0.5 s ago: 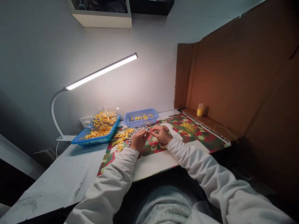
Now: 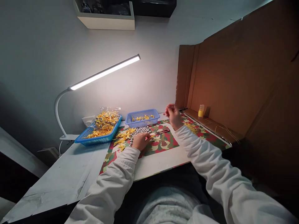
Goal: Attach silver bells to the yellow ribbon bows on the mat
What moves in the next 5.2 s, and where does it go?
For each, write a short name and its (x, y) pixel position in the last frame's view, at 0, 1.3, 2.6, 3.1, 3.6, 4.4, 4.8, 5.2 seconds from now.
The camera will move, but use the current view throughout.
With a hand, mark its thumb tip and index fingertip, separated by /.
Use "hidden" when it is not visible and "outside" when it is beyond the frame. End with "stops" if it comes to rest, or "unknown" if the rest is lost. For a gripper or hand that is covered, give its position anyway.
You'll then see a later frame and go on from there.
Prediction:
yellow ribbon bow cluster: (151, 138) (149, 136) (153, 149) hidden hidden (154, 145) stops
left hand: (151, 137)/(150, 139) (149, 134)/(148, 136) (153, 149)/(152, 151) (154, 149)/(153, 154) (158, 149)/(157, 152) (133, 135)/(134, 134) (127, 136)/(129, 137) (127, 137)/(129, 136)
right hand: (166, 106)/(166, 108) (152, 136)/(151, 138) (159, 116)/(159, 117) (147, 116)/(147, 115) (146, 119)/(147, 119) (148, 117)/(147, 115) (156, 126)/(155, 125) (152, 129)/(151, 130)

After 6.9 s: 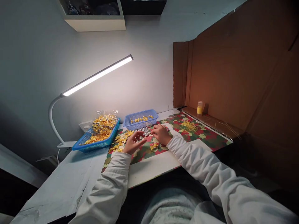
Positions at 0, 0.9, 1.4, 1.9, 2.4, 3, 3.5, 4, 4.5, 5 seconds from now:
small silver bell: hidden hidden hidden hidden (140, 134) (146, 127) (147, 129) (148, 129) hidden hidden
left hand: (146, 139)/(144, 134) (144, 138)/(144, 138) (145, 138)/(144, 138) (142, 136)/(142, 138) (142, 134)/(140, 134) (148, 126)/(145, 128) (148, 127)/(147, 129) (150, 128)/(148, 130) (152, 130)/(151, 130) (152, 130)/(152, 130)
right hand: (152, 133)/(151, 135) (156, 133)/(155, 136) (157, 134)/(155, 137) (157, 134)/(155, 137) (151, 133)/(149, 134) (148, 129)/(152, 128) (150, 130)/(153, 129) unknown

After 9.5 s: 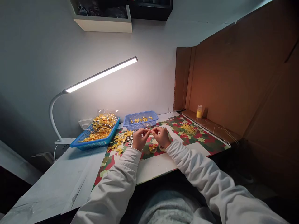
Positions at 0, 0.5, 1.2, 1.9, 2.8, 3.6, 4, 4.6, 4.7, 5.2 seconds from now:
yellow ribbon bow cluster: (153, 148) (153, 148) (153, 148) (153, 147) (152, 139) stops
left hand: (150, 131)/(150, 133) (152, 139)/(150, 140) (152, 151)/(150, 149) (152, 151)/(150, 148) (156, 142)/(153, 142) (154, 142)/(151, 145) stops
right hand: (152, 131)/(152, 133) (153, 137)/(154, 139) (156, 146)/(157, 147) (155, 145)/(159, 146) (153, 138)/(156, 140) (153, 136)/(152, 139) (151, 139)/(151, 142) (156, 132)/(154, 137) (157, 132)/(154, 137) (155, 135)/(156, 141)

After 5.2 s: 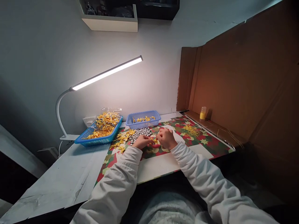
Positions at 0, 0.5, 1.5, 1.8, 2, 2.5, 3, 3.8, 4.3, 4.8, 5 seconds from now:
yellow ribbon bow cluster: (155, 141) (153, 140) (154, 140) (153, 138) (154, 138) (157, 139) (157, 139) (156, 137) (153, 132) stops
needle with yellow thread: hidden hidden (155, 130) (160, 124) (162, 119) (158, 106) (152, 104) (154, 107) (156, 135) stops
left hand: (156, 142)/(153, 145) (155, 142)/(152, 144) (153, 141)/(152, 143) (152, 140)/(152, 141) (153, 139)/(152, 141) (158, 141)/(153, 141) (159, 139)/(153, 140) (156, 136)/(153, 139) (152, 133)/(151, 135) stops
right hand: (158, 135)/(158, 141) (156, 136)/(156, 142) (156, 129)/(156, 132) (162, 124)/(162, 127) (164, 120)/(163, 122) (157, 110)/(158, 112) (151, 108)/(154, 110) (154, 113)/(157, 116) (158, 134)/(158, 138) stops

